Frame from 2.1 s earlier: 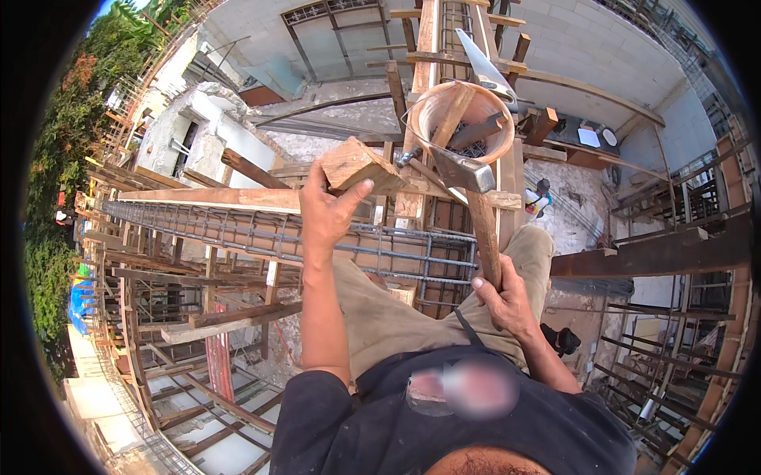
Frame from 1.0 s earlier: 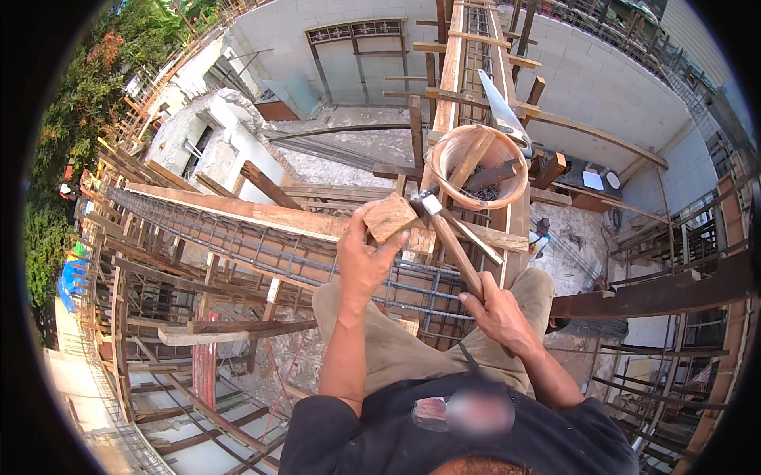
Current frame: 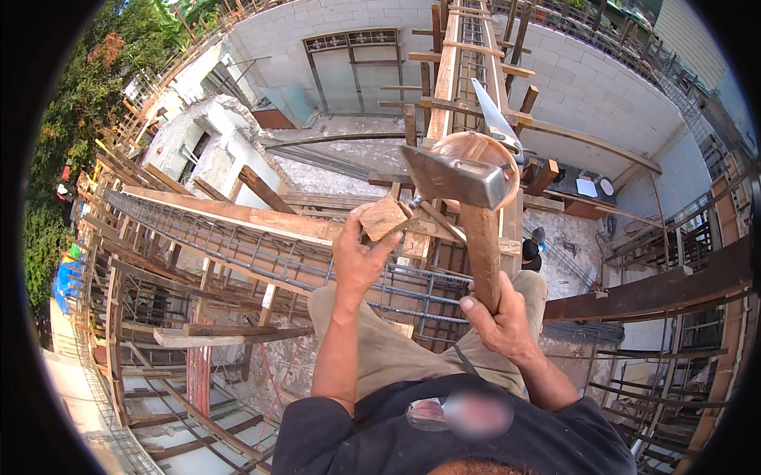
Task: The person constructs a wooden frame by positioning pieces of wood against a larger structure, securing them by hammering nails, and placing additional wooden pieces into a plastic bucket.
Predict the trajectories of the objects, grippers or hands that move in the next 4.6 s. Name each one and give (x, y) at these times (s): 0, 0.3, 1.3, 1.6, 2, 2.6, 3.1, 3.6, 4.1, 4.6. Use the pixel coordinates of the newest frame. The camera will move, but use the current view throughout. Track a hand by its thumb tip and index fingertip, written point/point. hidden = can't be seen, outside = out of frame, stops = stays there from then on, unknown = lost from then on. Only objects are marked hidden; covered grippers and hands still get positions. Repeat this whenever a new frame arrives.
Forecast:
wooden-handled hatchet: (479, 228) (438, 242) (612, 255) (446, 228) (448, 230) (450, 229) (445, 238) (438, 242) (446, 241) (451, 242)
right hand: (460, 301)/(471, 287) (453, 300)/(464, 290) (496, 305)/(503, 290) (455, 302)/(462, 296) (455, 301)/(454, 291) (451, 304)/(459, 296) (449, 306)/(456, 295) (453, 304)/(465, 298) (464, 303)/(472, 297) (447, 307)/(463, 307)

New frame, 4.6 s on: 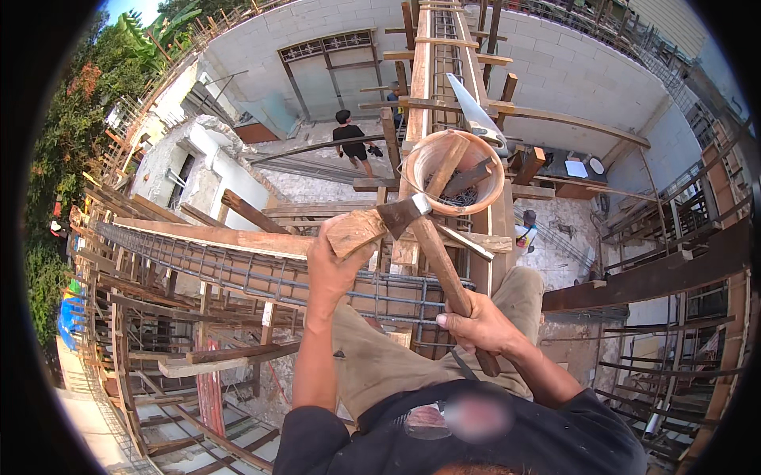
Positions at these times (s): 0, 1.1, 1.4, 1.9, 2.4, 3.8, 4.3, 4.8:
tapered wooden block: (356, 232) (367, 223) (367, 227) (360, 211) (369, 212) (360, 218) (364, 219) (341, 227)
wooden-handled hatchet: (435, 251) (628, 231) (431, 245) (426, 241) (647, 338) (551, 200) (521, 241) (489, 243)
left hand: (374, 242)/(354, 213) (381, 241)/(359, 209) (380, 237)/(361, 209) (380, 233)/(360, 207) (384, 229)/(364, 204) (370, 235)/(351, 205) (375, 235)/(356, 206) (355, 241)/(333, 216)
right hand: (438, 317)/(454, 315) (491, 314)/(510, 315) (437, 314)/(456, 314) (431, 315)/(441, 309) (484, 303)/(495, 303) (482, 288)/(492, 289) (439, 307)/(453, 303) (461, 304)/(470, 307)

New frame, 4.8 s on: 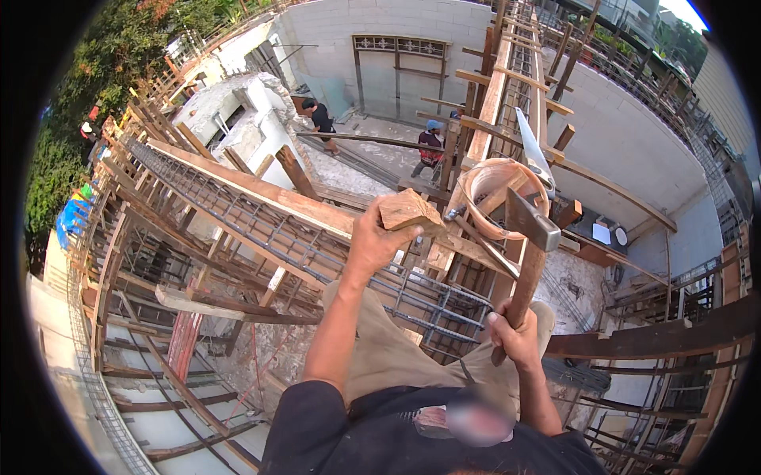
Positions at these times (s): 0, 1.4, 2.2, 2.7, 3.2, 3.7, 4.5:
tapered wooden block: (410, 213) (291, 285) (238, 294) (241, 284) (235, 292) (236, 282) (239, 280)
wooden-handled hatchet: (530, 268) (481, 296) (362, 217) (392, 183) (470, 172) (478, 170) (472, 181)
left hand: (420, 229)/(404, 201) (267, 291)/(269, 254) (226, 306)/(230, 274) (226, 297)/(234, 269) (221, 310)/(231, 280) (220, 299)/(234, 273) (222, 300)/(237, 274)
right hand: (490, 316)/(497, 321) (470, 346)/(475, 338) (394, 232)/(399, 225) (420, 197)/(418, 186) (464, 183)/(463, 183) (471, 192)/(474, 189) (465, 199)/(468, 196)

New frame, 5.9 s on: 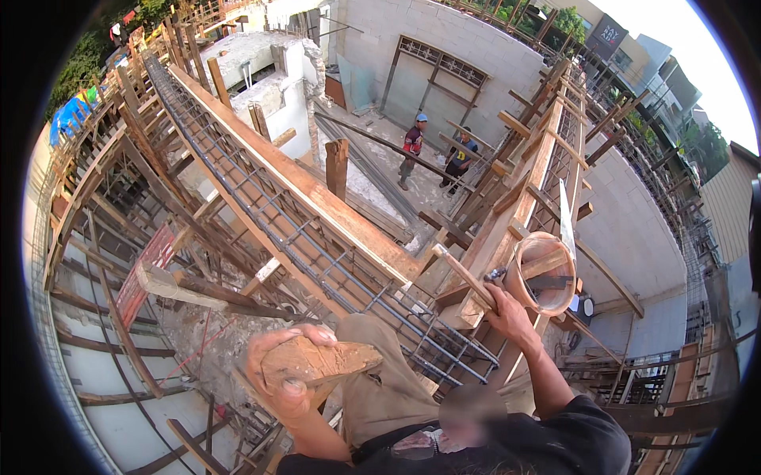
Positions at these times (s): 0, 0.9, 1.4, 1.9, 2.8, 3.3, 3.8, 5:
tapered wooden block: (319, 361) (411, 392) (400, 386) (408, 386) (368, 394) (472, 358) (515, 297) (526, 296)
wooden-handled hatchet: (465, 274) (482, 362) (478, 355) (479, 354) (463, 273) (507, 357) (526, 354) (553, 352)
left hand: (295, 386)/(286, 328) (412, 389)/(397, 346) (396, 386)/(381, 343) (410, 386)/(395, 346) (353, 397)/(341, 350) (453, 366)/(459, 318) (513, 280)/(519, 264) (519, 281)/(522, 262)
right hand: (486, 312)/(484, 291) (471, 415)/(474, 408) (470, 408)/(473, 405) (470, 408)/(472, 404) (458, 311)/(457, 307) (478, 394)/(481, 389) (504, 392)/(507, 382) (527, 380)/(539, 364)

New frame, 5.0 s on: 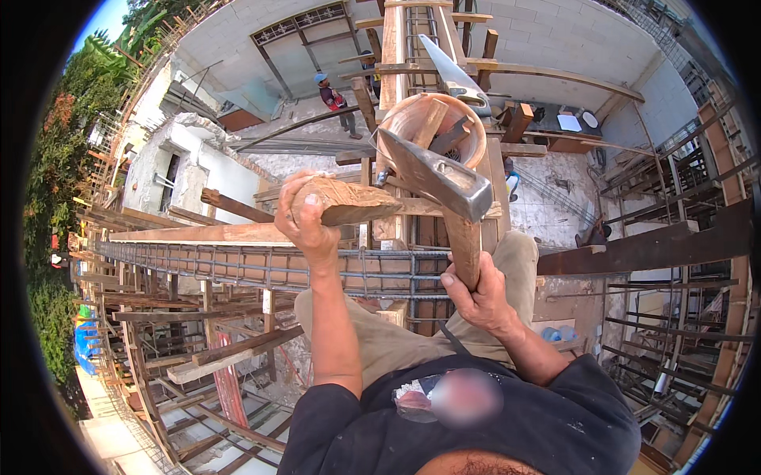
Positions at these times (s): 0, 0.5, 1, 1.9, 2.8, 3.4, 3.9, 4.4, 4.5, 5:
tapered wooden block: (346, 202) (345, 198) (348, 191) (360, 192) (515, 160) (513, 158) (499, 159) (502, 160) stops
wooden-handled hatchet: (461, 226) (488, 231) (415, 220) (422, 224) (524, 211) (652, 270) (682, 275) (669, 284) (529, 204) (531, 206)
left hand: (311, 200)/(312, 177) (318, 202)/(311, 180) (323, 194)/(323, 171) (346, 190)/(341, 168) (513, 143)/(510, 130) (505, 128)/(506, 119) (477, 133)/(482, 121) (484, 137)/(485, 123) (488, 140)/(488, 127) (506, 136)/(504, 129)
right hand: (441, 278)/(451, 250) (425, 274)/(436, 252) (428, 273)/(441, 258) (438, 278)/(450, 267) (514, 255)/(526, 246) (567, 241)/(577, 229) (588, 237)/(596, 234) (568, 239)/(579, 231) (525, 250)/(530, 240) (521, 254)/(524, 246)

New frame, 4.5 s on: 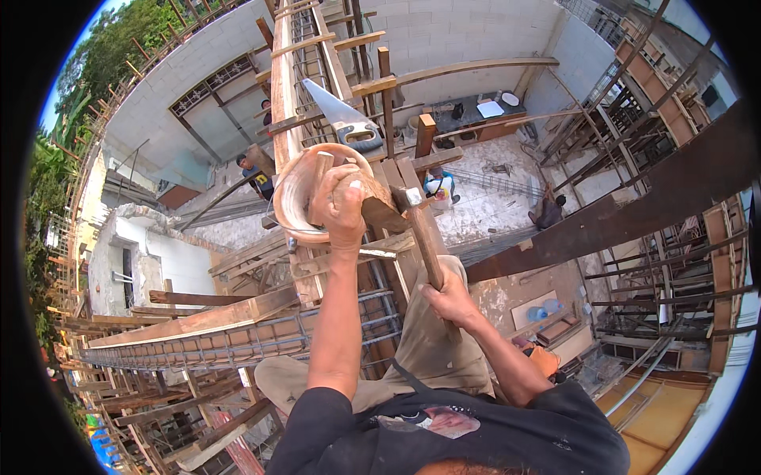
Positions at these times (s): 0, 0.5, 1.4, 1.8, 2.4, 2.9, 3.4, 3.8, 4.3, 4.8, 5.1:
tapered wooden block: (376, 204) (372, 203) (364, 223) (394, 269) (398, 266) (402, 263) (360, 225) (380, 211) (365, 207) (368, 202) (370, 198)
wooden-handled hatchet: (422, 234) (429, 232) (431, 203) (260, 222) (294, 215) (201, 274) (458, 240) (445, 242) (537, 204) (545, 195) (430, 222)
left hand: (351, 192)/(352, 176) (366, 183)/(365, 174) (364, 218)/(364, 205) (404, 274)/(395, 252) (411, 292)/(405, 259) (406, 263)/(400, 244) (357, 211)/(358, 201) (373, 182)/(372, 179) (343, 175)/(347, 174) (342, 171)/(344, 172) (348, 173)/(351, 173)
right hand: (431, 281)/(436, 269) (434, 282)/(436, 273) (431, 270)/(435, 254) (260, 246)/(251, 245) (307, 240)/(307, 233) (227, 257)/(209, 247) (461, 302)/(463, 296) (449, 301)/(452, 290) (476, 274)/(482, 265) (461, 264)/(471, 256) (433, 279)/(436, 267)

